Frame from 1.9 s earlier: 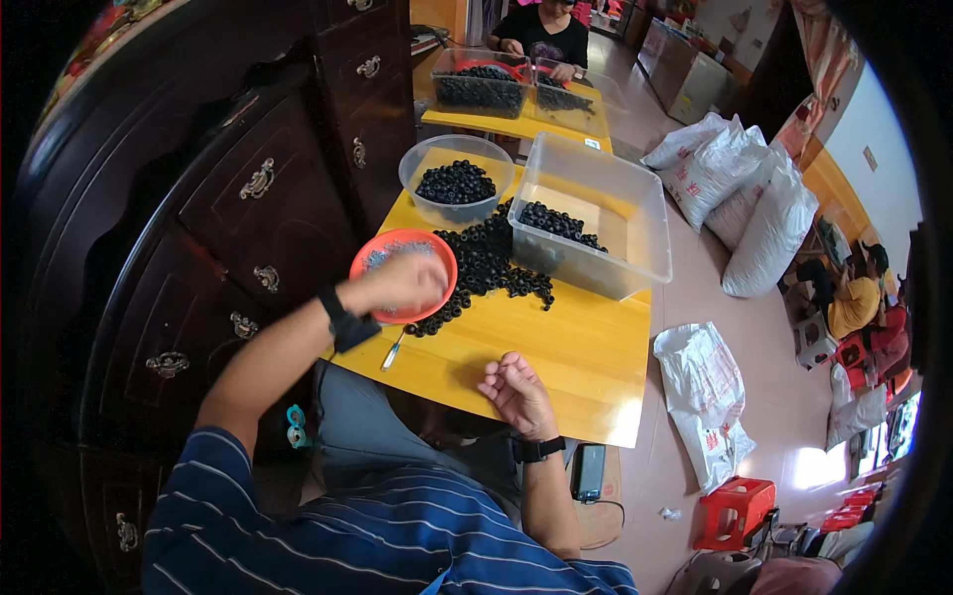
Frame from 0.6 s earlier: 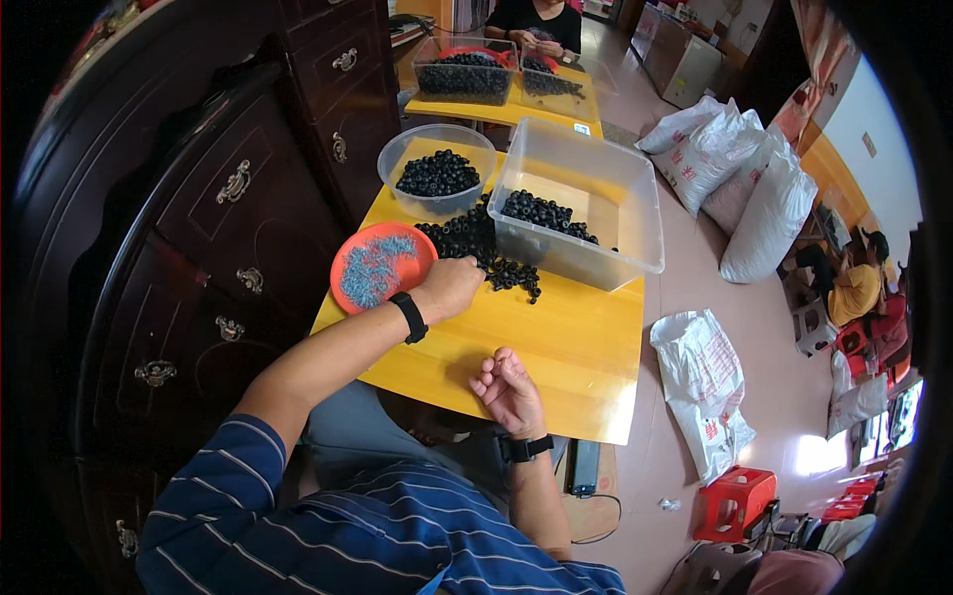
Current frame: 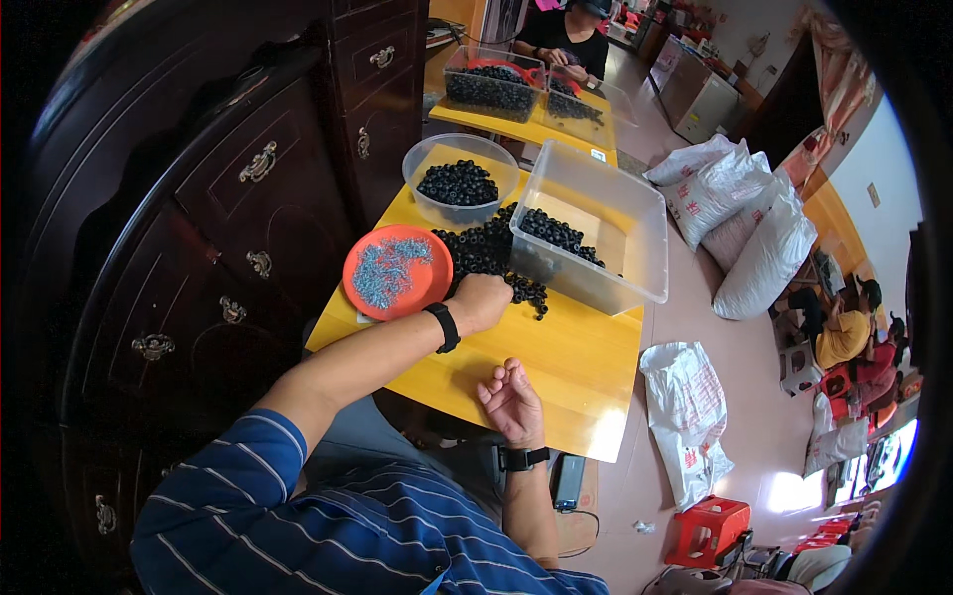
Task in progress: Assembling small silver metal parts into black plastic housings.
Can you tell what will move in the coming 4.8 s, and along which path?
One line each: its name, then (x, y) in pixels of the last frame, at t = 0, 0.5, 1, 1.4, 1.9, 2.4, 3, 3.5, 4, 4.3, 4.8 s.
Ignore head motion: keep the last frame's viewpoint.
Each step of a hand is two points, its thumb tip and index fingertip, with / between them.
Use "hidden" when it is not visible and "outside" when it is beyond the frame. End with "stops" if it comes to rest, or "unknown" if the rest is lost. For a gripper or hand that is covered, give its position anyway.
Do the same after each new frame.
black plastic housing: hidden hidden hidden hidden (503, 361) (491, 368) (490, 375) (548, 375) (554, 376) (546, 375) (512, 373)
small black plastic insert: hidden hidden hidden (543, 333) (543, 333) (543, 333) (543, 333) (543, 333) (541, 330) (516, 348) (489, 362)
left hand: (498, 303)/(494, 301) (472, 356)/(468, 352) (468, 370)/(463, 367) (469, 371)/(465, 368) (476, 359)/(479, 353) (477, 361)/(481, 351) (485, 371)/(487, 366) (527, 354)/(538, 334) (540, 335)/(540, 328) (517, 354)/(517, 347) (486, 363)/(491, 358)
right hand: (517, 372)/(511, 366) (548, 323)/(550, 325) (545, 306)/(555, 305) (564, 302)/(565, 305) (511, 364)/(507, 353) (489, 373)/(494, 358) (488, 381)/(490, 367) (554, 380)/(549, 365) (563, 381)/(556, 367) (556, 379)/(550, 366) (524, 376)/(516, 365)

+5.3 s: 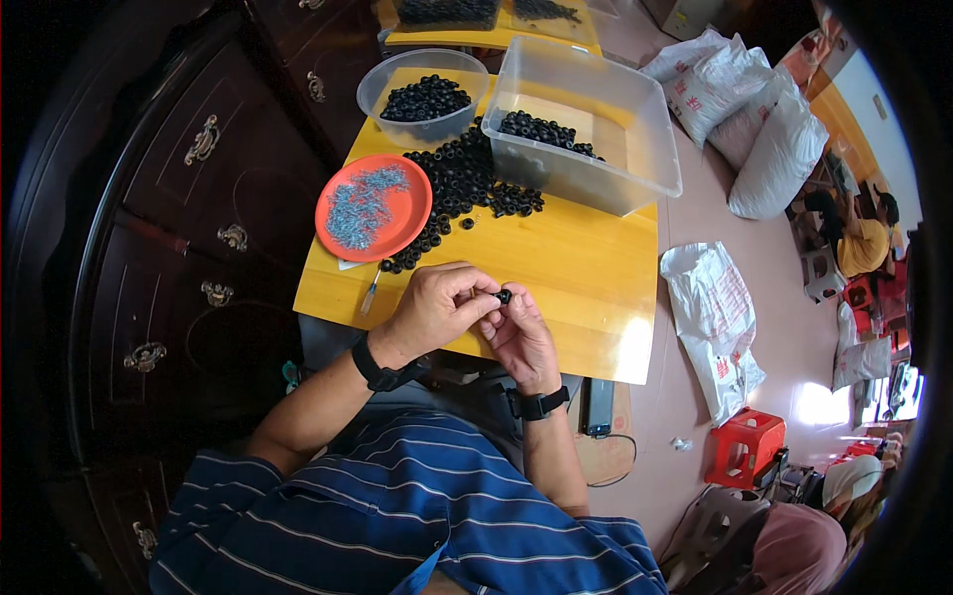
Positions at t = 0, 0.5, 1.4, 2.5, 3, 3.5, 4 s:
black plastic housing: (505, 296) (496, 300) (480, 323) (485, 326) (481, 331) (473, 321) (472, 316)
left hand: (490, 301)/(490, 290) (485, 305)/(483, 297) (479, 334)/(490, 318) (482, 336)/(490, 318) (477, 339)/(483, 322) (473, 330)/(477, 316) (469, 328)/(475, 310)
right hand: (518, 298)/(508, 288) (509, 301)/(502, 291) (491, 315)/(502, 317) (500, 321)/(500, 316) (491, 325)/(496, 322) (486, 316)/(490, 313) (484, 314)/(488, 312)

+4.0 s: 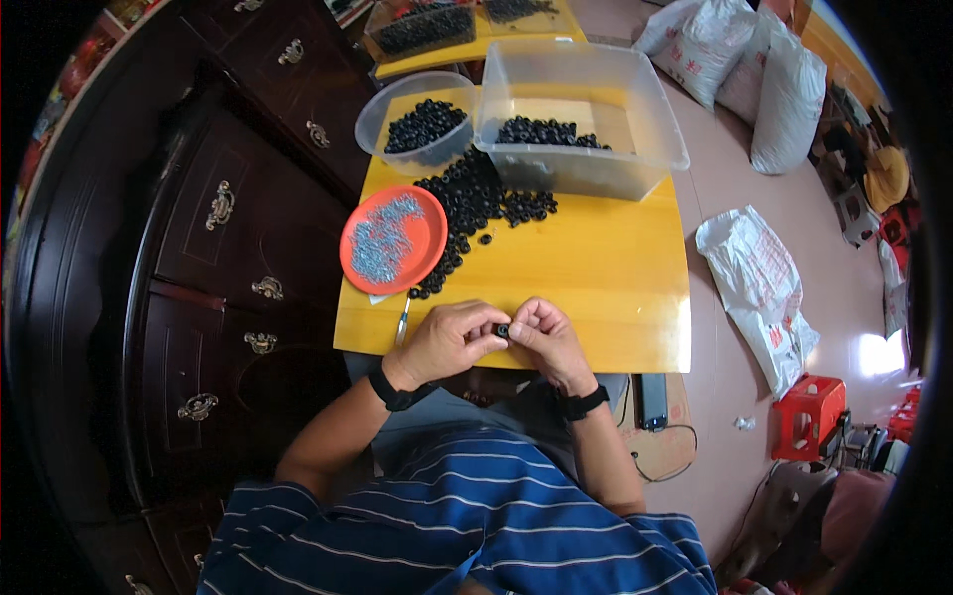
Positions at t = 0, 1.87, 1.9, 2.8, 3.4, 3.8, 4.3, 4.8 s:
black plastic housing: (502, 330) (519, 307) (520, 308) (538, 298) (547, 295) (543, 295) (536, 298) (543, 303)
left hand: (500, 342)/(503, 324) (493, 248)/(489, 239) (494, 246)/(488, 237) (490, 244)/(492, 240) (501, 265)/(503, 260) (533, 304)/(534, 299) (531, 305)/(524, 299) (524, 263)/(518, 262)
right hand: (513, 327)/(517, 323) (530, 301)/(518, 297) (530, 302)/(518, 297) (551, 297)/(534, 285) (560, 296)/(544, 289) stops

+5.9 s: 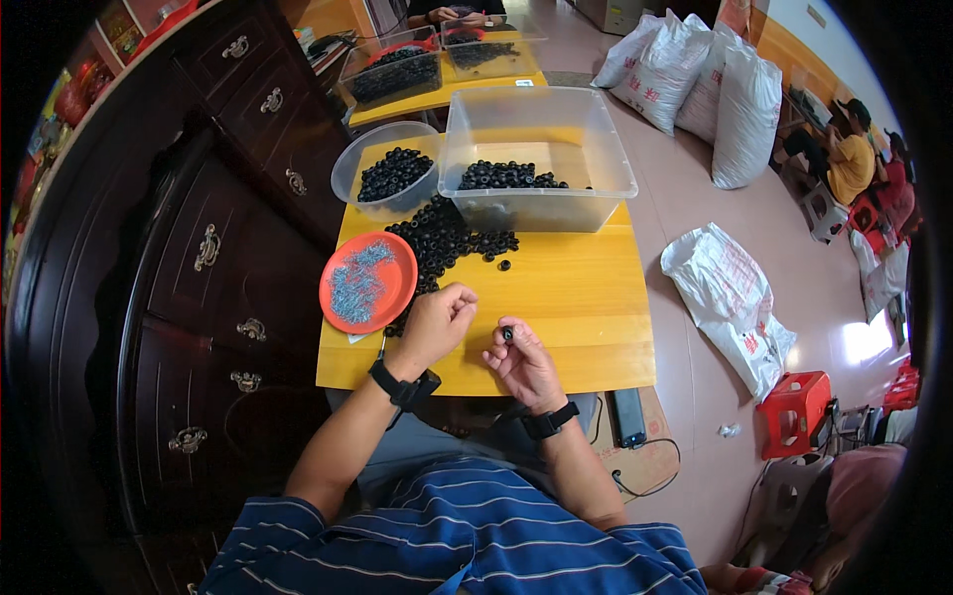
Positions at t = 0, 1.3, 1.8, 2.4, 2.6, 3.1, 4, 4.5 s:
black plastic housing: (508, 333) (484, 333) (477, 333) (471, 337) (470, 339) (467, 343) (467, 356) (470, 370)
left hand: (471, 307)/(469, 301) (459, 333)/(458, 325) (461, 338)/(464, 331) (460, 341)/(459, 337) (459, 343)/(458, 338) (460, 350)/(459, 340) (471, 369)/(472, 353) (469, 380)/(472, 364)
right hand: (519, 328)/(503, 322) (498, 328)/(481, 324) (492, 330)/(478, 326) (485, 334)/(473, 329) (484, 335)/(472, 329) (479, 337)/(469, 331) (479, 349)/(481, 348) (479, 360)/(484, 359)

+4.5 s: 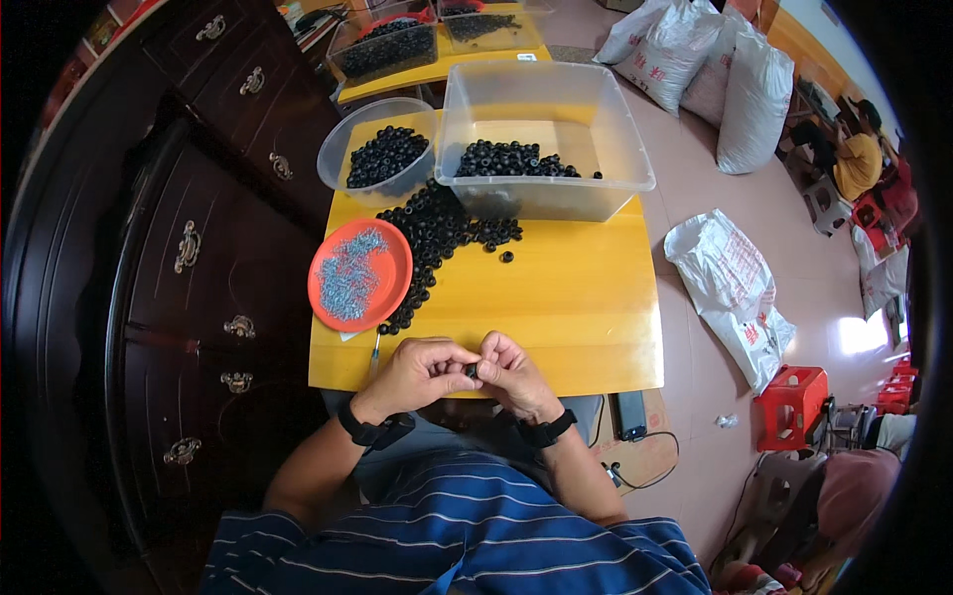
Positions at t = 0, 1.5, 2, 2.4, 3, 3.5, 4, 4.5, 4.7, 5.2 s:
black plastic housing: (472, 370) (458, 369) (434, 391) (435, 386) (435, 372) (450, 366) (459, 352) (474, 343) (478, 341) (480, 337)
left hand: (470, 381)/(474, 365) (459, 378)/(464, 357) (436, 405)/(437, 384) (436, 404)/(439, 378) (440, 386)/(440, 360) (450, 379)/(453, 351) (461, 368)/(463, 339) (476, 357)/(480, 331) (480, 354)/(483, 328) (481, 350)/(485, 325)
right hand: (482, 361)/(487, 358) (471, 360)/(450, 362) (445, 384)/(428, 389) (449, 380)/(430, 383) (449, 369)/(432, 375) (464, 359)/(445, 367) (476, 341)/(453, 356) (492, 335)/(467, 349) stops

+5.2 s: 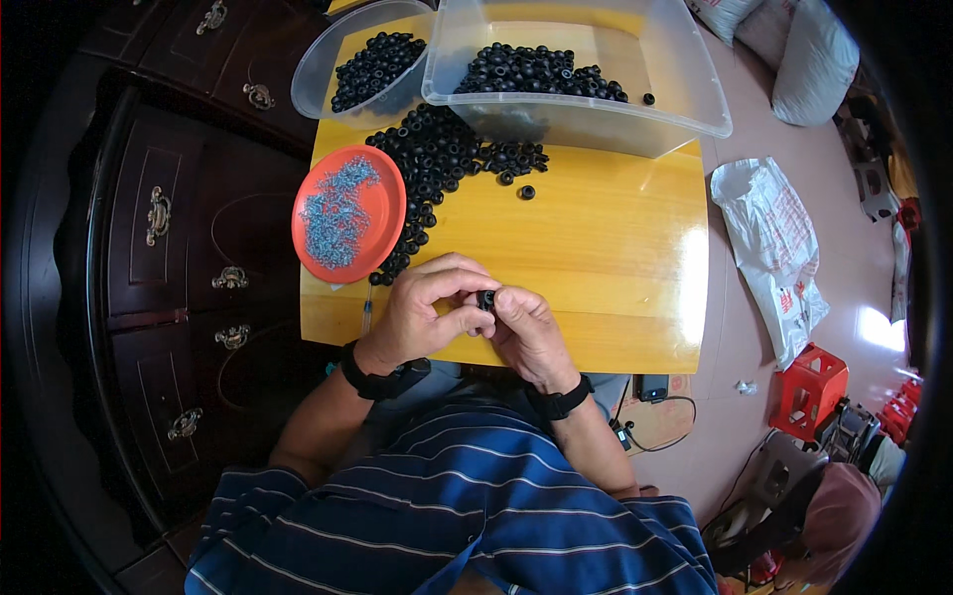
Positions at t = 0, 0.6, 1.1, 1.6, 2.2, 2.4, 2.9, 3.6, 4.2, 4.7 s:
left hand: (486, 315)/(492, 286) (489, 311)/(494, 285) (487, 305)/(491, 286) (482, 312)/(483, 298) (397, 207)/(400, 183) (337, 114)/(329, 79) (374, 181)/(376, 179) (382, 188)/(377, 188) (409, 278)/(403, 278) (407, 293)/(406, 287)

